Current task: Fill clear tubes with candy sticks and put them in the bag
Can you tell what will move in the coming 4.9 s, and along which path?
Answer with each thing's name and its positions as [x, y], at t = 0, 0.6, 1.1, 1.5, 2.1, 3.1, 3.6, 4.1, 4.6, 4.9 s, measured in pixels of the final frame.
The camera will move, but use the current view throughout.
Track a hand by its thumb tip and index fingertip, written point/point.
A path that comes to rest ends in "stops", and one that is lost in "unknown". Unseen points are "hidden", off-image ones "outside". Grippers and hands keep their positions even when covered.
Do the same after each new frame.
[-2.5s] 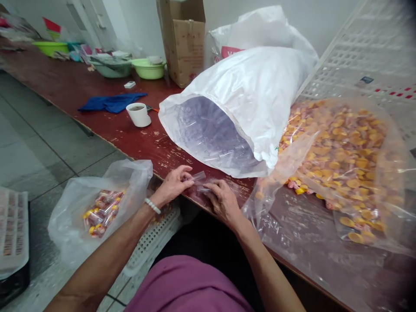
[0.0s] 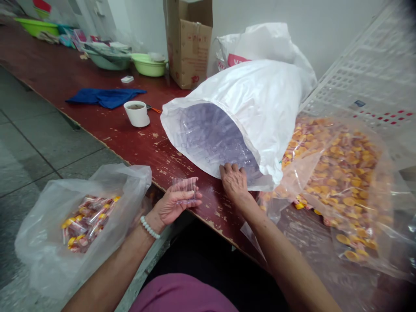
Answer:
bunch of clear plastic tubes: [185, 191] [195, 188] [195, 186] [197, 191] [207, 202] [235, 229] [248, 243] [246, 234] [241, 224] [244, 231]
yellow-capped candy stick: hidden hidden hidden hidden hidden [283, 237] [268, 258] [257, 237] [254, 227] [260, 238]
left hand: [195, 194]/[197, 180] [207, 196]/[202, 177] [207, 194]/[201, 176] [206, 202]/[203, 182] [220, 214]/[213, 192] [243, 243]/[246, 222] [251, 257]/[257, 238] [255, 253]/[253, 234] [256, 246]/[245, 219] [256, 253]/[252, 229]
right hand: [225, 173]/[221, 172] [208, 187]/[209, 182] [217, 184]/[219, 178] [213, 203]/[212, 187] [223, 212]/[222, 205] [290, 242]/[287, 230] [282, 216]/[286, 203] [246, 261]/[259, 224] [297, 206]/[291, 202] [304, 216]/[298, 208]

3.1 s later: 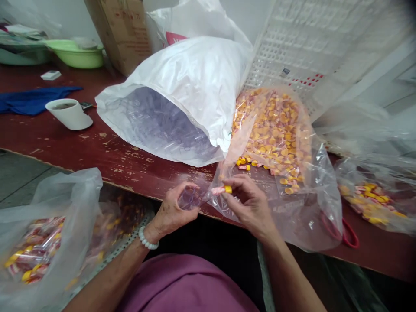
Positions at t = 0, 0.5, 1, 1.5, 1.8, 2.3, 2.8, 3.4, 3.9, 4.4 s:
bunch of clear plastic tubes: [190, 198] [202, 206] [198, 199] [194, 193] [197, 198] [206, 203] [203, 200] [198, 195] [202, 197] [207, 200]
yellow-capped candy stick: [222, 190] [214, 210] [207, 198] [206, 192] [211, 198] hidden hidden hidden hidden hidden
left hand: [199, 207]/[199, 189] [205, 216]/[209, 200] [205, 211]/[205, 198] [206, 205]/[198, 188] [208, 211]/[204, 194] [214, 216]/[212, 200] [213, 214]/[206, 196] [209, 208]/[202, 195] unknown
right hand: [226, 192]/[225, 184] [221, 174]/[224, 163] [201, 219]/[205, 187] [244, 166]/[241, 165] [245, 172]/[242, 167] [237, 175]/[231, 163] [261, 168]/[259, 168] [259, 178]/[257, 168] [261, 189]/[251, 181] [253, 181]/[255, 172]

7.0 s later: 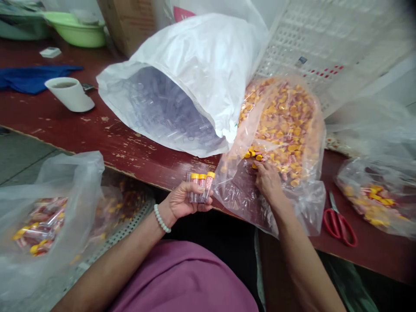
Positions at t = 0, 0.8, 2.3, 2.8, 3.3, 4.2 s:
bunch of clear plastic tubes: [200, 187] [214, 197] [213, 199] [219, 205] [205, 197] [202, 193]
left hand: [203, 193]/[208, 188] [222, 214]/[219, 196] [217, 211]/[217, 202] [218, 219]/[222, 208] [212, 218]/[221, 200] [211, 215]/[214, 202]
right hand: [258, 169]/[252, 163] [228, 197]/[226, 181] [229, 208]/[218, 196] [230, 168]/[231, 151] [200, 216]/[203, 185] [198, 214]/[202, 183]

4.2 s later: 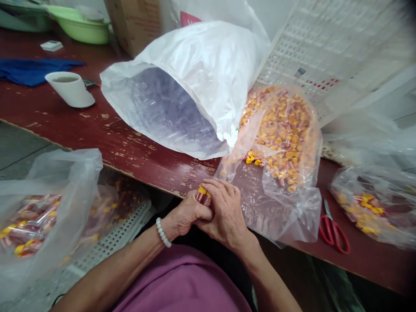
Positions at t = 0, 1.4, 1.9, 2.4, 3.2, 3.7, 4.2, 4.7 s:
bunch of clear plastic tubes: [203, 196] [151, 203] outside [16, 204] hidden hidden hidden hidden
bunch of clear plastic tubes: hidden hidden hidden hidden [161, 143] [142, 148] [157, 150] [153, 152]
left hand: [211, 218]/[214, 206] [164, 214]/[172, 202] [36, 195]/[12, 199] unknown
right hand: [198, 217]/[203, 186] [159, 224]/[167, 185] [197, 194]/[199, 177] [204, 180]/[202, 168] [189, 138]/[184, 138] [176, 137]/[172, 139] [163, 146]/[166, 140] [164, 153]/[163, 144]

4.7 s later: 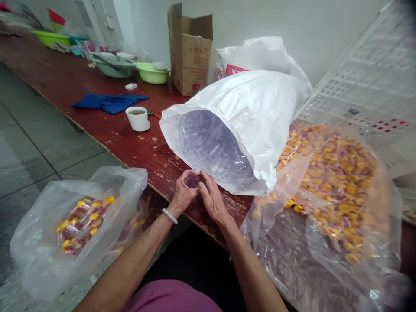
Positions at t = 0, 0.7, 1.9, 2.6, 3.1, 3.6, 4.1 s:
bunch of clear plastic tubes: [192, 180] [183, 180] [216, 198] [210, 199] [214, 205] [218, 211] [223, 218]
left hand: [203, 186]/[197, 174] [191, 184]/[187, 175] [224, 206]/[225, 193] [223, 209]/[216, 196] unknown
right hand: [202, 184]/[201, 173] [193, 196]/[192, 181] [218, 205]/[218, 186] [266, 221]/[261, 209] [350, 256]/[353, 250] [307, 216]/[312, 213] [296, 219]/[292, 212]

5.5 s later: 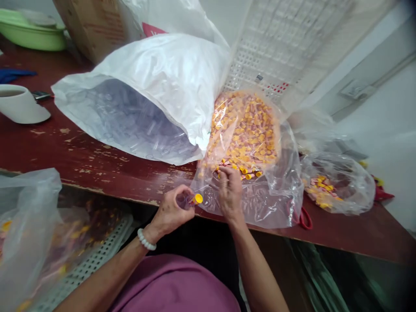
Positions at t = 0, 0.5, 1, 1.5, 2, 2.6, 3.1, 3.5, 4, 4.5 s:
bunch of clear plastic tubes: [188, 200] [185, 194] [192, 202] [181, 196] [191, 204] [200, 208] [196, 204] [199, 206] [203, 211] [205, 212]
yellow-capped candy stick: hidden [220, 184] [197, 203] [180, 195] [193, 204] hidden hidden hidden hidden hidden
yellow-capped candy stick: hidden hidden hidden hidden [222, 179] [200, 213] hidden hidden hidden hidden
left hand: [194, 208]/[193, 200] [192, 206]/[190, 195] [189, 208]/[194, 201] [188, 207]/[185, 194] [190, 211]/[195, 200] [194, 217]/[202, 207] [196, 216]/[200, 207] [195, 217]/[203, 189] [200, 217]/[207, 187] [198, 222]/[206, 192]
right hand: [220, 175]/[218, 170] [219, 186]/[218, 180] [214, 179]/[211, 166] [224, 178]/[220, 175] [224, 177]/[220, 175] [214, 189]/[211, 186] [231, 174]/[228, 169] [239, 178]/[238, 178] [210, 200]/[208, 197] [216, 183]/[215, 171]

